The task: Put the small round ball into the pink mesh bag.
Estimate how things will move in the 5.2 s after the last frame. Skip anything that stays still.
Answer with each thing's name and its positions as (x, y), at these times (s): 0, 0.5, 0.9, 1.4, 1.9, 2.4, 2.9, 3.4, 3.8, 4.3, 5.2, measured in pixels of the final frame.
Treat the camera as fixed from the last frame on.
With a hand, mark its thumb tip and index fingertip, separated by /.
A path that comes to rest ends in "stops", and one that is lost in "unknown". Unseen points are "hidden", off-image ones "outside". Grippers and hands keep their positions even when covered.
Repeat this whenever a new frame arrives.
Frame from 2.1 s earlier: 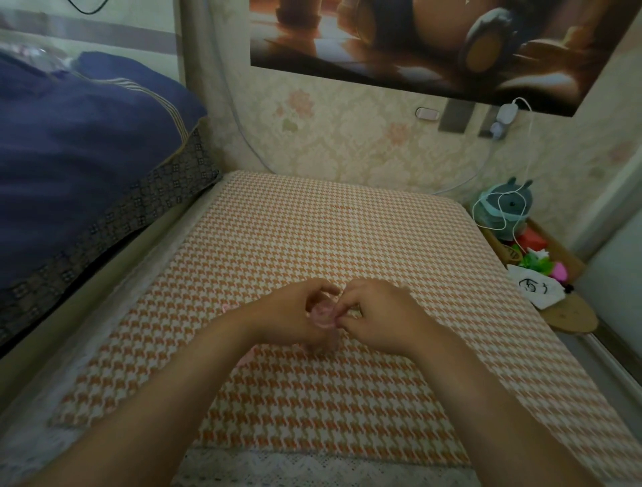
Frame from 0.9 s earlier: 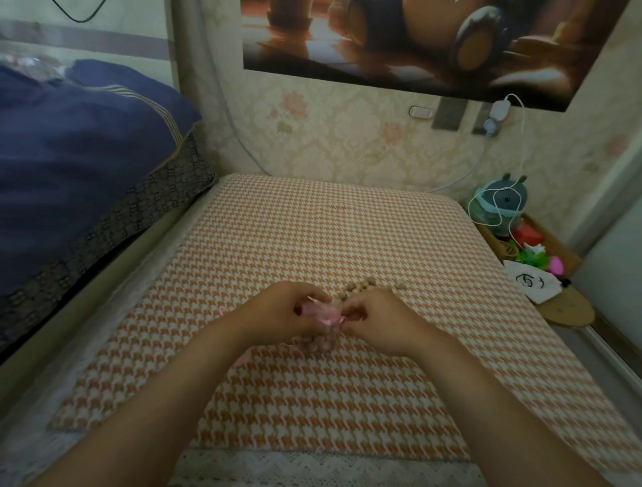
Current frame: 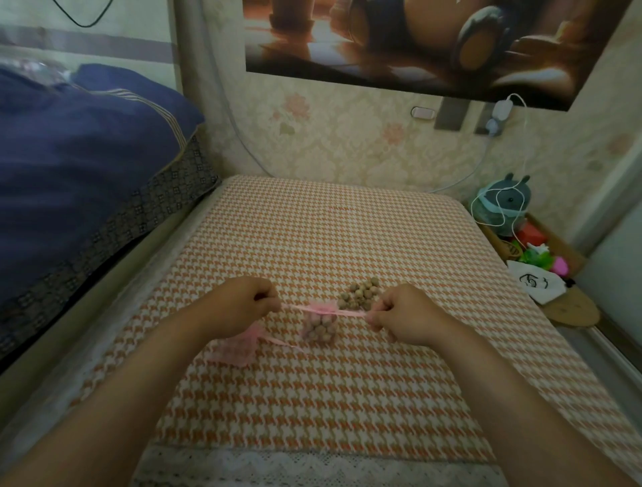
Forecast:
pink mesh bag filled with balls: (320, 324) (316, 328) (314, 328) (322, 353) (330, 357) (333, 358) (331, 340) (317, 328) (310, 330) (305, 335) (330, 337)
left hand: (280, 301)/(273, 312) (268, 306)/(261, 318) (289, 296)/(300, 313) (330, 312)/(327, 329) (332, 314)/(338, 328) (330, 315)/(334, 327) (335, 348)/(326, 326) (314, 316)/(301, 318) (302, 324)/(300, 321) (303, 309)/(299, 321) (337, 310)/(331, 291)
right hand: (367, 314)/(375, 330) (369, 322)/(373, 331) (365, 324)/(372, 335) (347, 309)/(351, 319) (327, 310)/(331, 313) (325, 319)/(323, 330) (329, 321)/(328, 326) (334, 305)/(335, 315) (311, 321)/(308, 319) (307, 316)/(306, 315) (330, 313)/(327, 309)

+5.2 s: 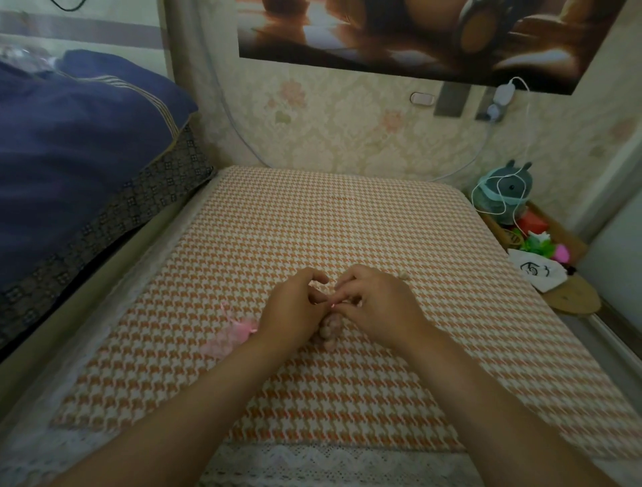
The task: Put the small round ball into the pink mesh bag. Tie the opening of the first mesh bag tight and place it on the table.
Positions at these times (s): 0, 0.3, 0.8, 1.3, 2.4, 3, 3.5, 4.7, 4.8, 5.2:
pink mesh bag filled with balls: (330, 328) (333, 331) (332, 333) (335, 330) (334, 332) (332, 340) (335, 330) (342, 326) (337, 320) (260, 282)
left hand: (336, 301)/(330, 282) (338, 306)/(331, 282) (337, 307)/(324, 279) (333, 306)/(334, 291) (326, 308)/(325, 307) (335, 320)/(336, 318) (316, 314)/(317, 324) (333, 319)/(326, 301) (329, 315)/(324, 291) (261, 284)/(259, 277)
right hand: (329, 304)/(326, 301) (331, 306)/(326, 303) (330, 309)/(325, 304) (338, 299)/(337, 307) (333, 308)/(335, 323) (335, 313)/(336, 326) (343, 318)/(345, 334) (341, 312)/(339, 322) (334, 306)/(330, 315) (274, 278)/(279, 272)

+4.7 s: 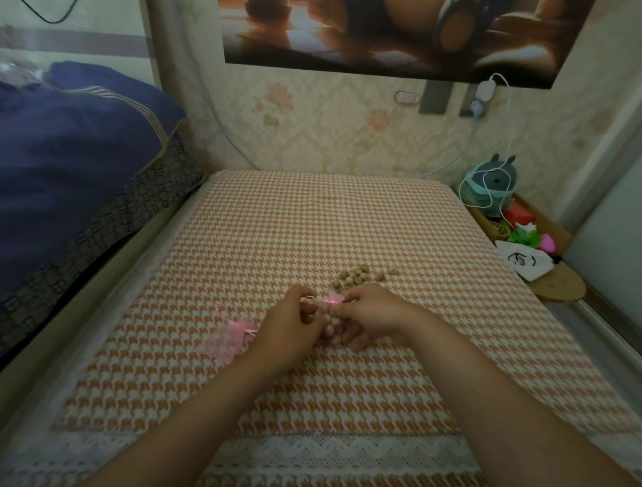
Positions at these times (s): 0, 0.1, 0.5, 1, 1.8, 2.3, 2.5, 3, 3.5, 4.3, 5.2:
pink mesh bag filled with balls: (333, 321) (327, 316) (252, 282) (195, 300) (187, 312) stops
pink mesh drawstring bag: (227, 340) (227, 340) (227, 340) (214, 348) (294, 306) (347, 317) (350, 319) (350, 304) (349, 306) (343, 341) (328, 350)
left hand: (324, 315)/(317, 298) (319, 311)/(314, 288) (252, 284)/(250, 277) (188, 300)/(185, 289) (306, 318)/(291, 319) (356, 281)/(341, 275) (355, 290)/(347, 292) (339, 289)/(346, 288) (328, 288)/(342, 286) (345, 319)/(341, 321) (337, 328)/(319, 332)
right hand: (331, 308)/(329, 317) (324, 302)/(321, 311) (265, 277)/(270, 272) (229, 333)/(239, 329) (315, 286)/(302, 293) (359, 306)/(358, 294) (352, 301)/(349, 283) (349, 287)/(348, 281) (362, 288)/(340, 294) (347, 326)/(355, 324) (339, 334)/(342, 332)

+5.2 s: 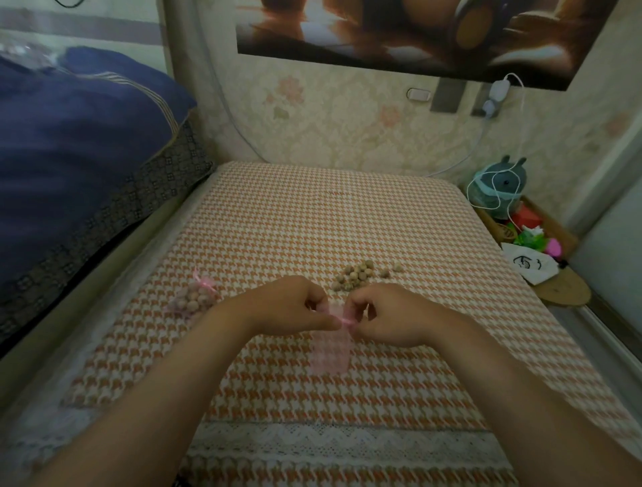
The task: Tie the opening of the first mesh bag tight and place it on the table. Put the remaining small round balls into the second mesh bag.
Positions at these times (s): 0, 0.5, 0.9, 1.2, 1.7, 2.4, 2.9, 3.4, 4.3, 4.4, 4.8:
pink mesh drawstring bag: (331, 341) (283, 318) (278, 305) (278, 305) (278, 305) (278, 305) (302, 314) (292, 317) (300, 314) (295, 322) (295, 318)
pile of small wooden balls: (356, 275) (356, 275) (371, 274) (371, 271) (362, 295) (359, 316) (339, 320) stops
small wooden ball: hidden hidden hidden hidden hidden hidden hidden hidden (314, 278) (315, 287) (314, 292)
left hand: (341, 321)/(323, 324) (283, 281)/(286, 249) (362, 291)/(351, 250) (368, 288)/(356, 250) (351, 306)/(354, 271) (341, 324)/(343, 277) (306, 325)/(300, 281) (284, 308)/(305, 277) (316, 291)/(311, 290) (315, 300)/(311, 298) (309, 283)/(311, 289)
right hand: (342, 327)/(346, 325) (355, 298)/(345, 284) (380, 292)/(387, 263) (364, 282)/(366, 251) (367, 308)/(350, 280) (356, 324)/(346, 288) (334, 322)/(326, 304) (325, 301)/(317, 298) (315, 278)/(308, 272) (317, 286)/(310, 279) (316, 290)/(309, 284)

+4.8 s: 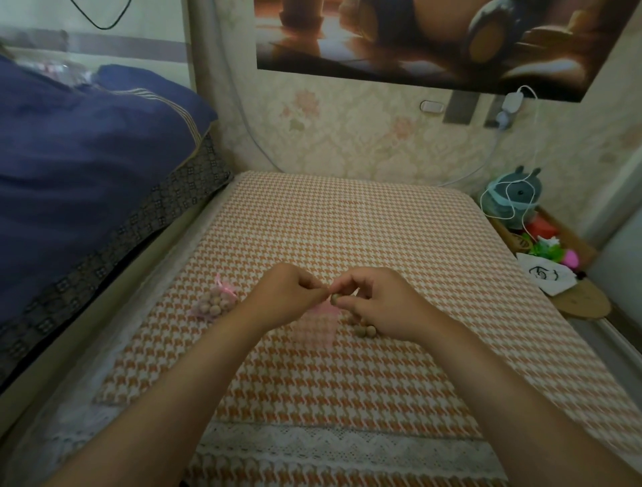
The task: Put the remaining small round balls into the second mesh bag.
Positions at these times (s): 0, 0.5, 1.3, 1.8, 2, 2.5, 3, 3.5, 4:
pink mesh drawstring bag: (316, 323) (325, 320) (326, 311) (331, 313) (329, 316) (331, 317) (334, 319) (335, 315) (334, 310)
small wooden ball: (334, 298) (331, 312) (324, 324) (335, 325) (335, 328) hidden hidden hidden hidden
left hand: (328, 290)/(330, 296) (328, 299)/(340, 297) (319, 296)/(332, 295) (325, 293)/(337, 288) (331, 294)/(338, 298) (328, 292)/(334, 289) (330, 296)/(339, 288) (331, 293)/(342, 291) (331, 284)/(344, 279)
right hand: (336, 297)/(329, 290) (329, 295)/(322, 291) (349, 310)/(345, 309) (333, 280)/(333, 274) (329, 291)/(325, 290) (348, 289)/(334, 282) (349, 301)/(348, 306) (333, 279)/(335, 276) (352, 285)/(332, 289)

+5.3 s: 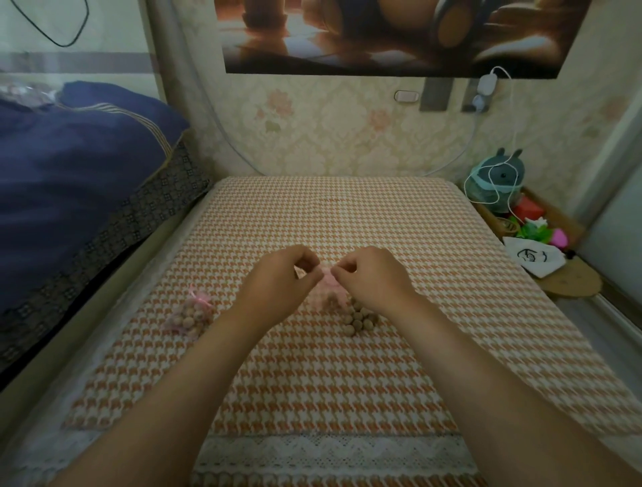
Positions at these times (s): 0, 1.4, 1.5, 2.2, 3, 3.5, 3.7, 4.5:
left hand: (322, 268)/(319, 264) (355, 333)/(352, 322) (354, 327)/(352, 319) (337, 273)/(335, 267) (316, 269)/(323, 267) (311, 277)/(322, 276) (309, 277)/(316, 272) (313, 273)/(324, 269)
right hand: (333, 265)/(339, 283) (341, 276)/(332, 269) (342, 276)/(333, 269) (344, 277)/(332, 276) (340, 272)/(332, 263) (343, 300)/(346, 300) (341, 301)/(349, 309) (320, 274)/(314, 269)

